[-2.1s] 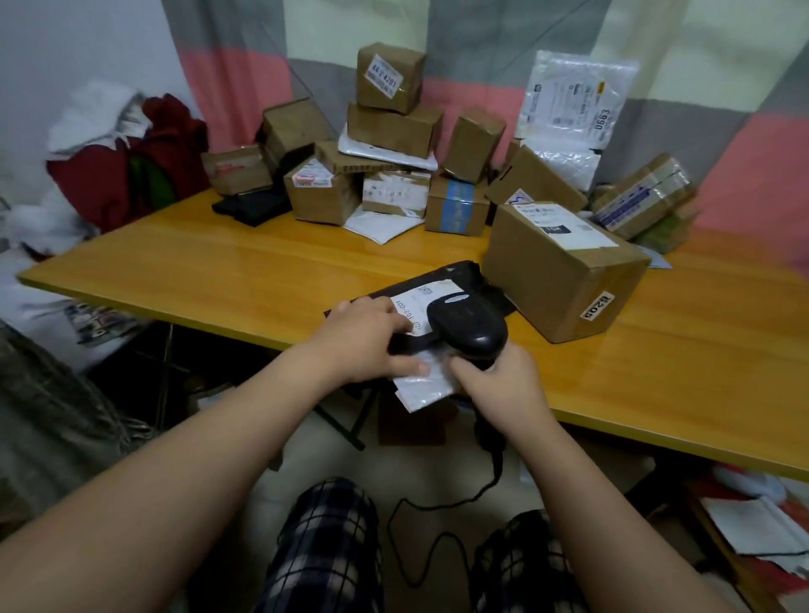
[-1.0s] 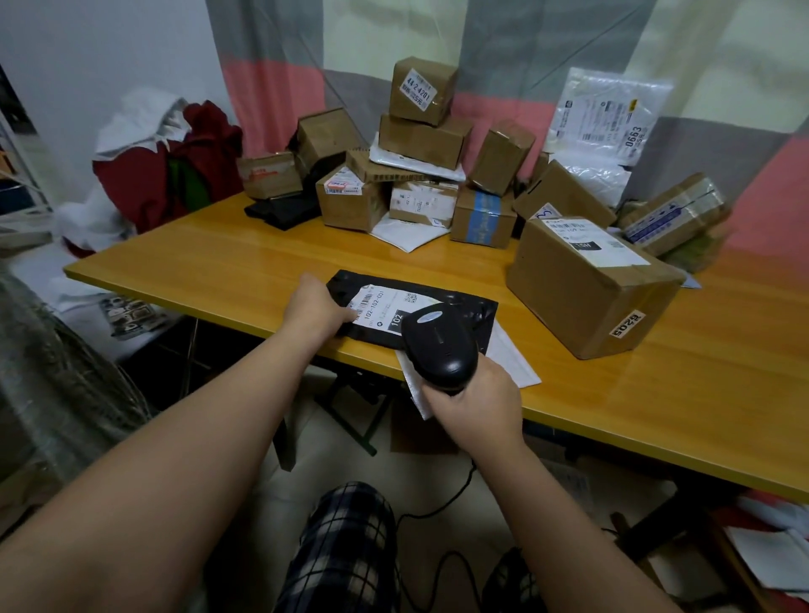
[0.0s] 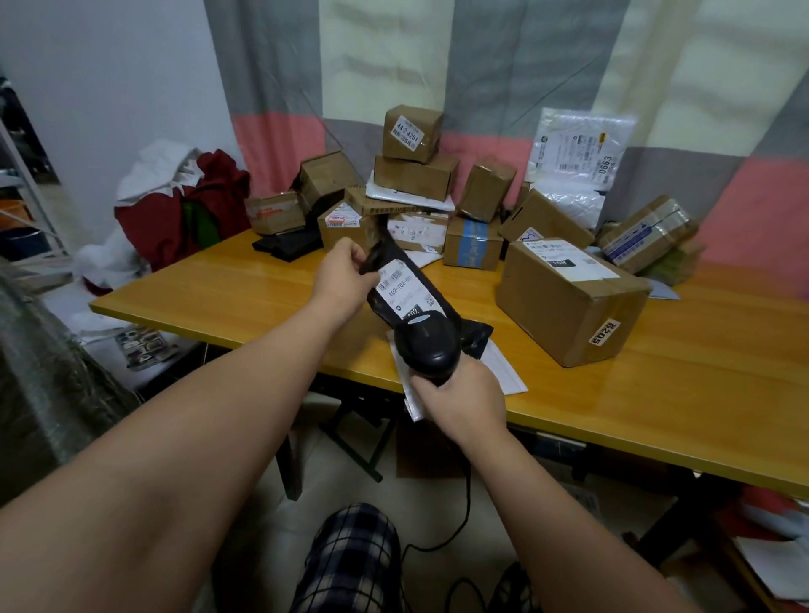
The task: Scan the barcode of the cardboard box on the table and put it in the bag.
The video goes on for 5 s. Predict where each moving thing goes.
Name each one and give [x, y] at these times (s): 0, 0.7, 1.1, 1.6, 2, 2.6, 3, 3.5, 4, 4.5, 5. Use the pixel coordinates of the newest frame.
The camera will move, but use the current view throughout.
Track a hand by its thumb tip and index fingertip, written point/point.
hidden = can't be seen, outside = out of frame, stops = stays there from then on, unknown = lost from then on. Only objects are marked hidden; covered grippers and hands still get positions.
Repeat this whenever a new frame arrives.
black barcode scanner: [429, 345] [458, 330] [426, 349] [332, 334] [130, 473] [140, 471] [291, 375] [502, 361] [506, 362] [516, 358] [510, 342]
black plastic mailer: [411, 296] [407, 289] [395, 283] [184, 323] outside [29, 557] stops
white bubble mailer marked 1508: [493, 369] [493, 369] [493, 369] [493, 369] [493, 369] [493, 369] [493, 369] [493, 369] [430, 350] [414, 313] [436, 304]
left hand: [381, 272]/[364, 258] [382, 262]/[382, 244] [366, 249]/[365, 240] [121, 296]/[117, 289] outside [20, 518]/outside [217, 418]/[216, 391] [441, 410]/[428, 341] [391, 369]/[402, 359] [374, 329]/[375, 318] [397, 334]/[392, 317]
right hand: [406, 365]/[427, 367] [436, 358]/[443, 356] [404, 375]/[419, 347] [316, 367]/[331, 327] [115, 516]/[122, 478] [131, 505]/[135, 477] [267, 409]/[281, 380] [473, 382]/[488, 359] [480, 382]/[490, 373] [484, 375]/[494, 364] [470, 361]/[481, 342]

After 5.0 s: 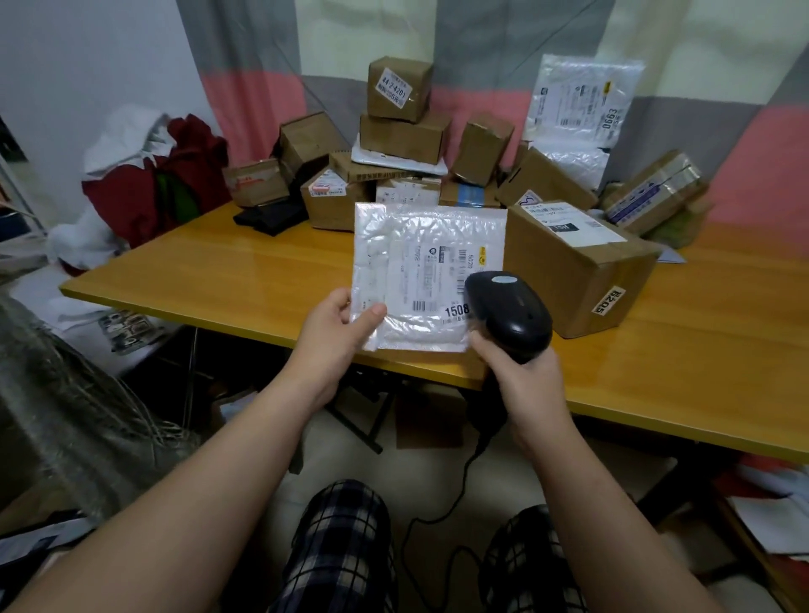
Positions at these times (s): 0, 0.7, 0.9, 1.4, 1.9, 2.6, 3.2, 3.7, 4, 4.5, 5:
black barcode scanner: [508, 316] [502, 288] [471, 309] [465, 310] [408, 328] [159, 476] [243, 418] [254, 434] [344, 363] [676, 304] [669, 246]
white bubble mailer marked 1508: [427, 277] [380, 274] [375, 287] [374, 294] [295, 303] outside outside hidden hidden hidden hidden
large cardboard box labelled 15H: [582, 265] [582, 265] [582, 265] [582, 265] [582, 265] [582, 265] [582, 265] [582, 265] [582, 265] [582, 265] [557, 276]
left hand: [386, 310]/[380, 292] [355, 278]/[346, 281] [351, 288]/[347, 287] [351, 293]/[348, 294] [308, 315]/[304, 315] outside outside [102, 457]/[91, 454] [234, 382]/[231, 368] [559, 303]/[545, 262] [576, 262]/[570, 256]
right hand: [466, 337]/[477, 317] [466, 316]/[487, 304] [437, 331]/[452, 311] [434, 333]/[444, 331] [380, 366]/[393, 359] [122, 525]/[165, 481] [231, 467]/[233, 441] [248, 469]/[250, 440] [315, 396]/[333, 369] [618, 313]/[636, 302] [627, 249]/[628, 249]

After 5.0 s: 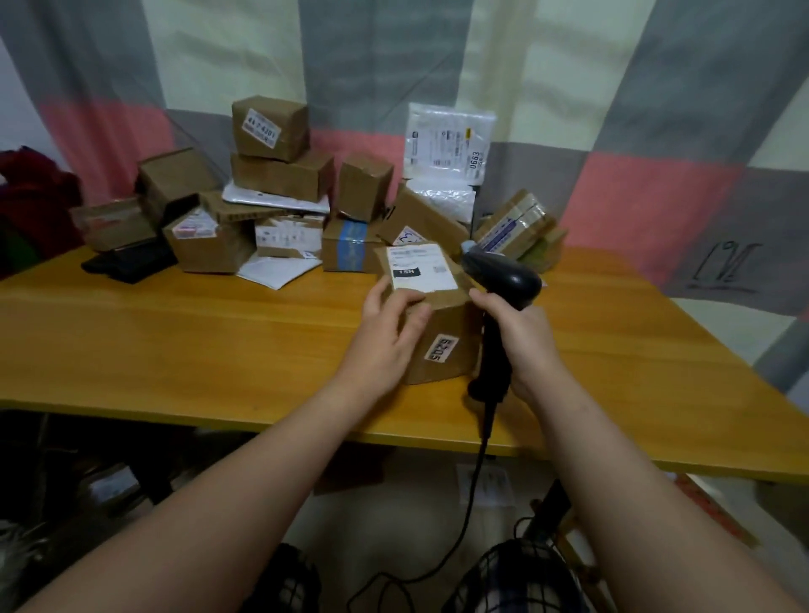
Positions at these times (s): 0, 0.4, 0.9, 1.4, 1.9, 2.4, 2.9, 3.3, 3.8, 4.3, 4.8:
black barcode scanner: [501, 284] [427, 308] [398, 333] [407, 310] [391, 313] [391, 348] [403, 354] [243, 400] outside outside outside
large cardboard box labelled 15H: [430, 310] [344, 315] [301, 311] [325, 318] [315, 327] [318, 338] [311, 342] [77, 449] outside outside outside
left hand: [425, 304]/[425, 296] [366, 325]/[308, 273] [327, 302]/[239, 207] [329, 291]/[250, 206] [309, 306]/[264, 226] [317, 319]/[272, 230] [308, 329]/[266, 238] outside/[61, 451] outside outside outside
right hand: [467, 289]/[470, 288] [385, 346]/[396, 321] [359, 377]/[369, 339] [359, 351]/[373, 315] [347, 338]/[364, 324] [347, 381]/[363, 390] [350, 389]/[369, 345] [179, 476]/[234, 382] outside outside outside

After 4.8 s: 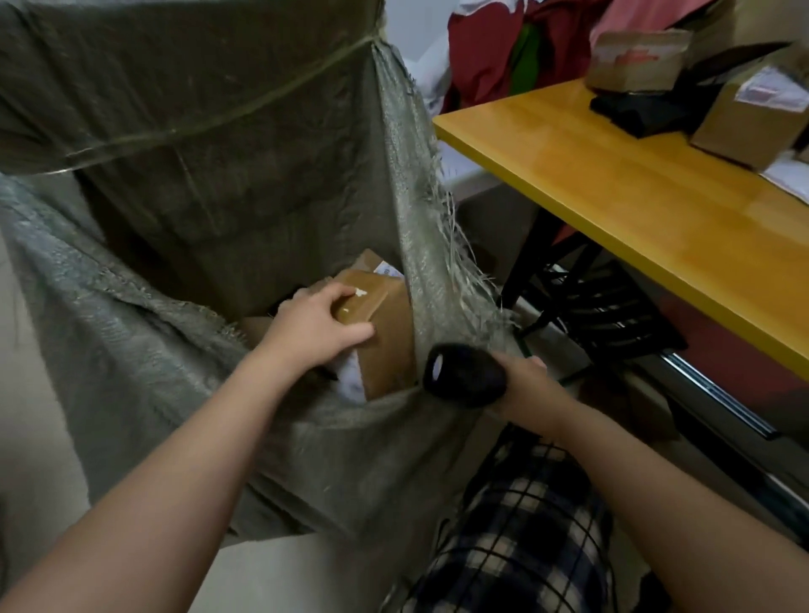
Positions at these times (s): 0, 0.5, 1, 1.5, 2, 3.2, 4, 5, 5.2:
black barcode scanner: [464, 375] [523, 299] [540, 234] [649, 291] outside outside outside outside outside
cardboard box with red-stamped label: [755, 114] [755, 114] [755, 114] [755, 114] [755, 114] [767, 149] outside outside outside
plain white flat mailer: [790, 176] [790, 176] [790, 176] [790, 176] [790, 176] [790, 176] outside outside outside
large green woven sack: [234, 272] [231, 289] [240, 288] [312, 329] outside stops
left hand: [372, 326]/[357, 285] [484, 374]/[443, 372] [430, 286]/[426, 285] [560, 320]/[521, 319] outside outside outside outside outside
right hand: [479, 388]/[470, 374] [484, 336]/[504, 308] [507, 294]/[519, 261] [601, 332]/[613, 308] outside outside outside outside outside

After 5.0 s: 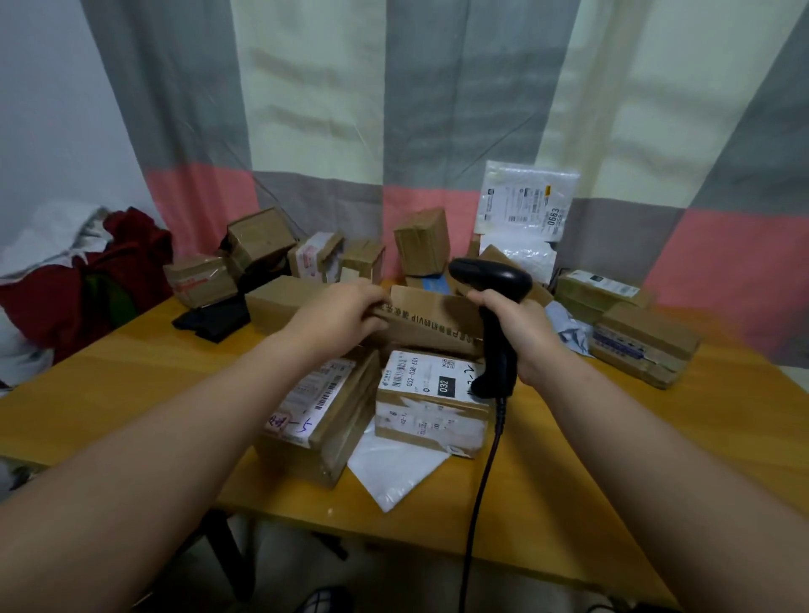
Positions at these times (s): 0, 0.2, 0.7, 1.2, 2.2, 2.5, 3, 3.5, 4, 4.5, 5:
black barcode scanner: [493, 291] [513, 285] [502, 380] [482, 357] [471, 340] [430, 351] [397, 380] [387, 387] outside outside outside
flat printed cardboard box: [427, 320] [411, 326] [318, 454] [359, 454] [312, 443] [311, 391] [298, 350] [282, 351] outside outside outside
left hand: [386, 320]/[389, 306] [376, 293]/[374, 280] [261, 379]/[262, 368] [343, 420]/[335, 373] [305, 330]/[320, 334] [289, 342]/[283, 319] [267, 345]/[256, 319] [259, 343]/[246, 315] outside outside outside
right hand: [469, 289]/[475, 296] [485, 289]/[490, 293] [453, 389]/[465, 374] [415, 385]/[438, 353] [416, 363]/[425, 325] [371, 384]/[399, 334] [366, 411]/[382, 379] [356, 416]/[370, 396] outside outside outside

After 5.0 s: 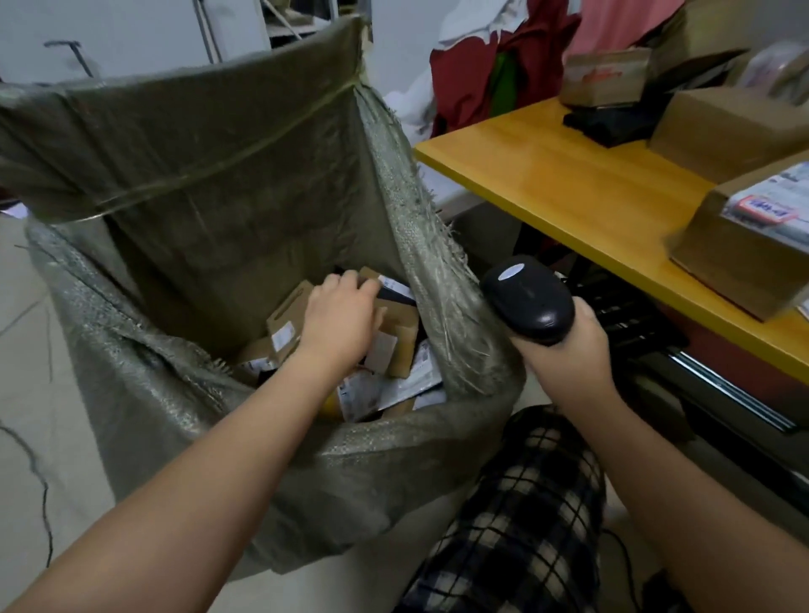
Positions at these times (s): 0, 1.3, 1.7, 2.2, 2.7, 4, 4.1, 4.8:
black barcode scanner: [527, 300] outside outside outside outside [416, 330] [439, 326] outside
cardboard box with red-stamped label: [752, 238] [772, 226] [774, 227] [750, 210] [756, 212] [353, 405] [377, 408] hidden
left hand: [380, 303]/[375, 275] outside/[711, 215] [794, 306]/[722, 220] [807, 301]/[702, 163] [789, 299]/[702, 163] [344, 402]/[350, 364] [383, 384]/[381, 358] outside
right hand: [500, 324]/[528, 301] outside outside outside outside [402, 356]/[418, 344] [420, 351]/[437, 334] outside

